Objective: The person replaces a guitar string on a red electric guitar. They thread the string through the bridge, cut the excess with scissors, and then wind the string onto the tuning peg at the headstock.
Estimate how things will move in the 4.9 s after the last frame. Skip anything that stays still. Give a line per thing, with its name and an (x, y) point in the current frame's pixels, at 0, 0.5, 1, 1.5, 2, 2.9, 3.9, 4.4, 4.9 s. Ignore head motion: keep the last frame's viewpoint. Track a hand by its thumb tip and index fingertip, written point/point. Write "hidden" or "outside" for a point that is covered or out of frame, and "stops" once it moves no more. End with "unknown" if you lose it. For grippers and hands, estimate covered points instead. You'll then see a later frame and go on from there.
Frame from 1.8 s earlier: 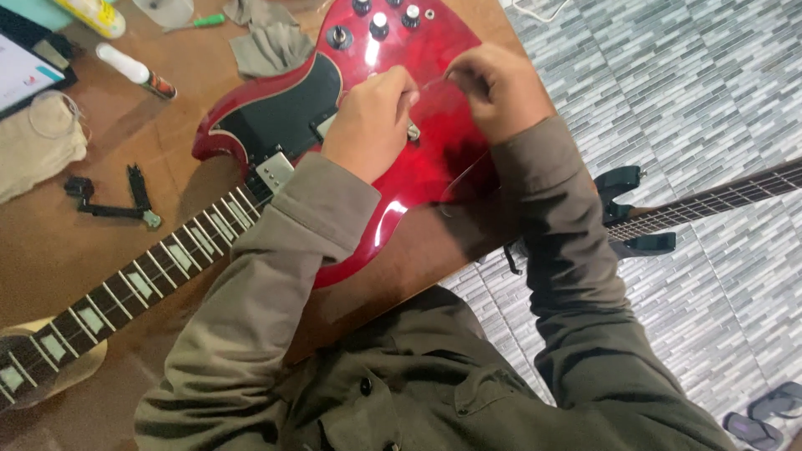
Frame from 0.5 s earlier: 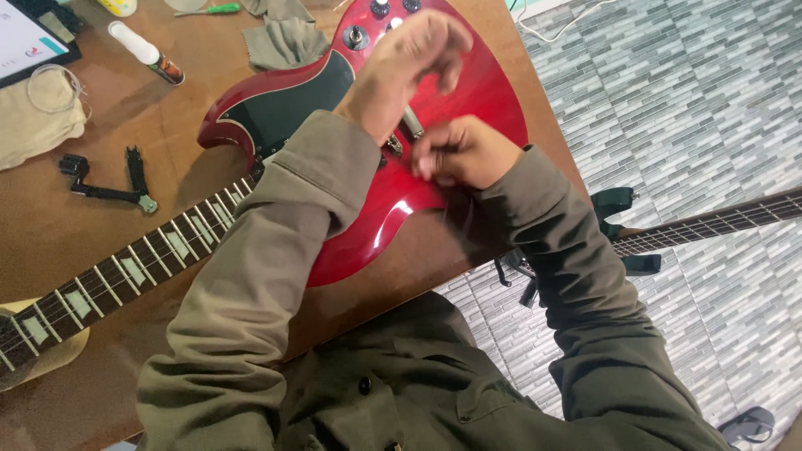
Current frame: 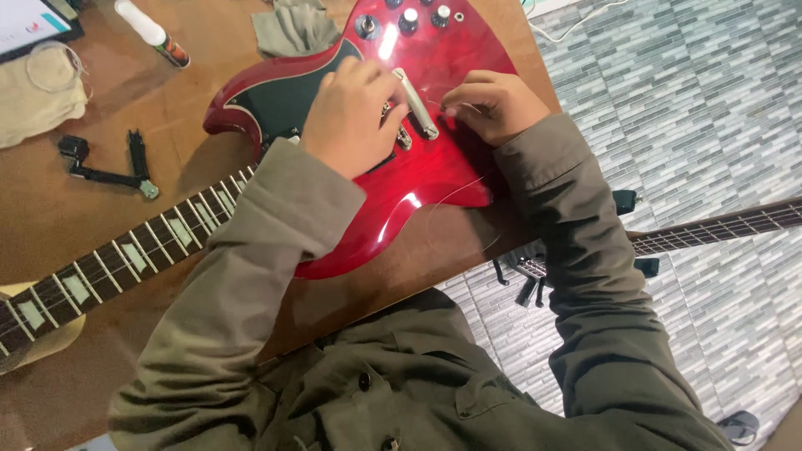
thin metal guitar string: (432, 100) (432, 113) (436, 104) (432, 111) (436, 105) (437, 99) outside outside outside
left hand: (405, 104)/(401, 109) (407, 123)/(408, 110) (431, 91)/(422, 106) (429, 95)/(427, 107) (440, 107)/(425, 103) (427, 93)/(425, 101) outside outside outside
right hand: (451, 108)/(445, 110) (451, 111)/(441, 110) (452, 111)/(439, 105) (449, 115)/(431, 107) (443, 107)/(431, 108) (448, 100)/(440, 98) outside unknown

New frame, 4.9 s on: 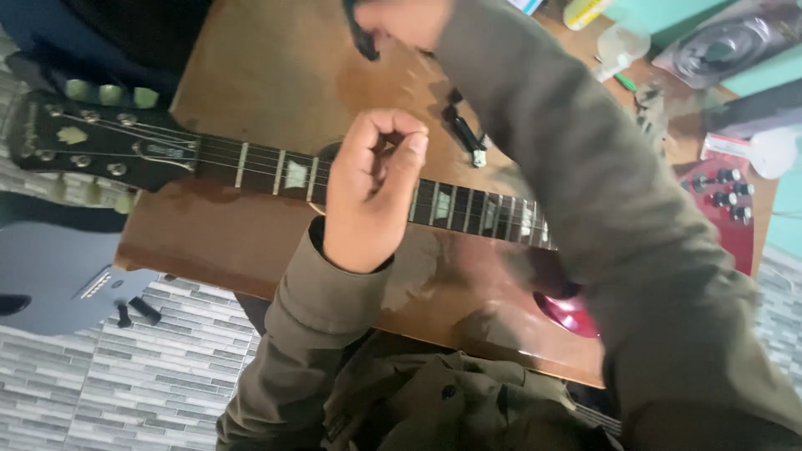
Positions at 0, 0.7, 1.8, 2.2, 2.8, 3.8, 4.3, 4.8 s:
thin metal guitar string: (424, 138) (671, 207) (655, 251) (648, 244) (646, 230) (621, 210) (482, 167) (544, 210)
black-handled scissors: (365, 31) (698, 301) (684, 292) (679, 284) (677, 278) hidden hidden (407, 7)
left hand: (416, 142)/(421, 138) (662, 211)/(653, 210) (649, 246)/(641, 245) (643, 234)/(635, 236) (643, 221)/(635, 224) (620, 199)/(607, 209) (472, 163)/(475, 164) (547, 171)/(548, 174)
right hand: (379, 34)/(367, 53) (689, 340)/(648, 269) (672, 327)/(646, 271) (661, 320)/(638, 263) (668, 309)/(631, 249) unknown

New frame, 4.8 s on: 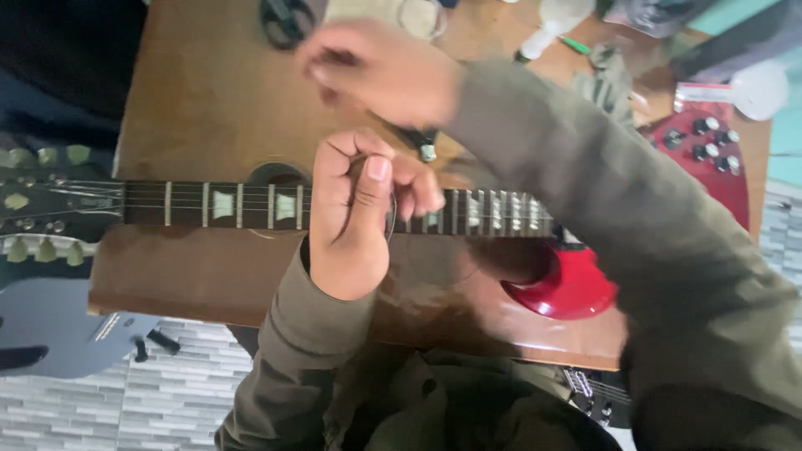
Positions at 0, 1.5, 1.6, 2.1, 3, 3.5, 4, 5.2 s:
thin metal guitar string: (392, 207) (719, 243) (713, 241) (709, 238) (698, 233) (700, 230) (699, 224) (704, 232)
left hand: (382, 168)/(392, 169) (686, 229)/(697, 230) (685, 232)/(690, 234) (680, 240)/(692, 235) (680, 241)/(693, 235) (679, 243)/(694, 235) (680, 241)/(694, 235) (695, 220)/(712, 203)
right hand: (320, 75)/(311, 76) (730, 235)/(728, 242) (721, 236)/(721, 241) (715, 234)/(717, 239) (712, 232)/(705, 234) (700, 229)/(711, 227) (703, 224)/(709, 221) (706, 229)/(709, 233)

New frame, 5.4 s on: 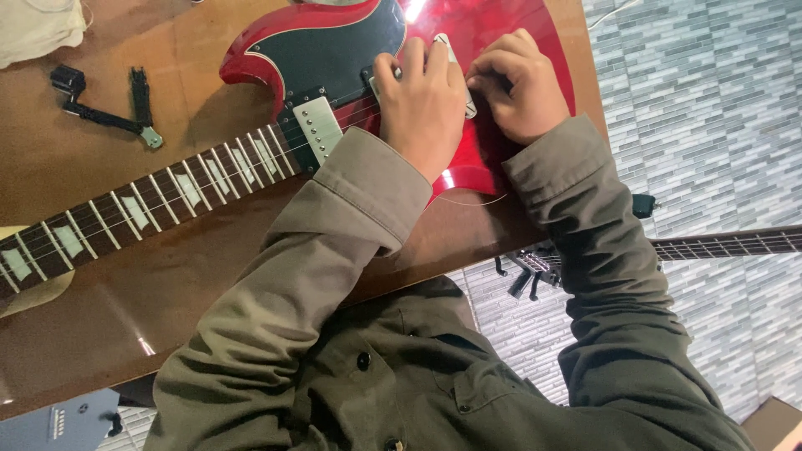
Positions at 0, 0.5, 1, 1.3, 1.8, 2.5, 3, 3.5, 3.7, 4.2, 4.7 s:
left hand: (436, 73)/(445, 54) (435, 74)/(445, 78) (442, 79)/(451, 80) (438, 77)/(450, 83) (445, 93)/(447, 82) (457, 108)/(451, 78) (449, 95)/(453, 82) (442, 79)/(449, 81) (442, 75)/(451, 78) (441, 73)/(452, 78) (455, 76)/(452, 81)
right hand: (475, 77)/(472, 82) (472, 82)/(471, 83) (475, 83)/(470, 82) (491, 70)/(480, 70) (476, 84)/(480, 76) (486, 76)/(481, 81) (478, 75)/(491, 82) (484, 79)/(480, 86) stops

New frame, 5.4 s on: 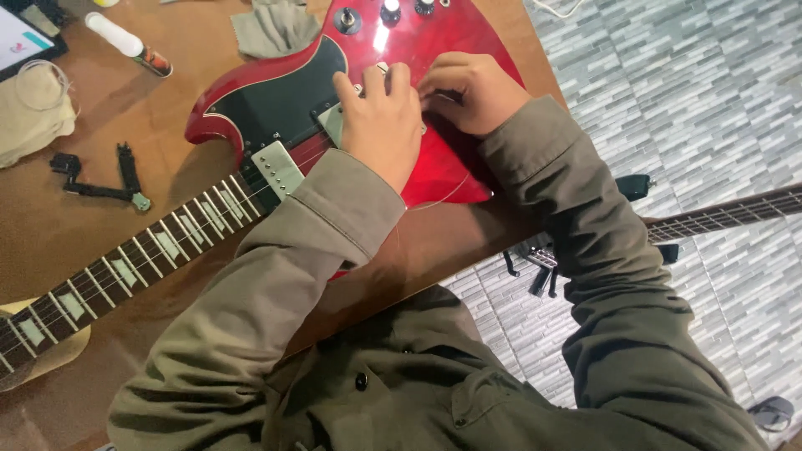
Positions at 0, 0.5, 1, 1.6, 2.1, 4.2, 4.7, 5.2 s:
thin metal guitar string: (422, 96) (424, 107) (348, 115) (151, 171) (276, 161) (174, 250) (85, 315) outside
left hand: (410, 110)/(398, 102) (389, 112)/(383, 102) (235, 131)/(253, 133) outside (298, 151)/(306, 132) unknown
right hand: (422, 96)/(423, 99) (435, 107)/(432, 104) (513, 38)/(497, 32) (329, 146)/(325, 152) (257, 153)/(252, 140) (271, 204)/(266, 202) (191, 254)/(184, 258) outside/(4, 372)

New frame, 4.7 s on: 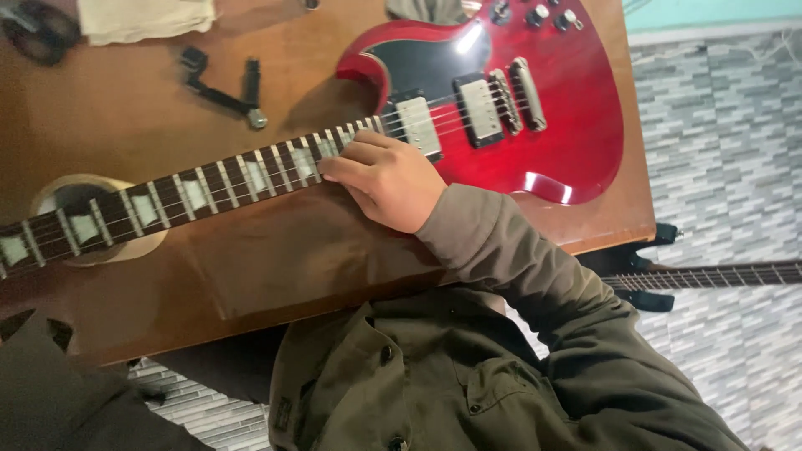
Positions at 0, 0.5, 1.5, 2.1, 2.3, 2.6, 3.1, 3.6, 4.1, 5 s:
thin metal guitar string: (226, 200) outside outside outside outside outside outside outside outside outside
right hand: (335, 172)/(328, 174) (131, 228)/(132, 235) outside outside outside outside outside outside outside outside

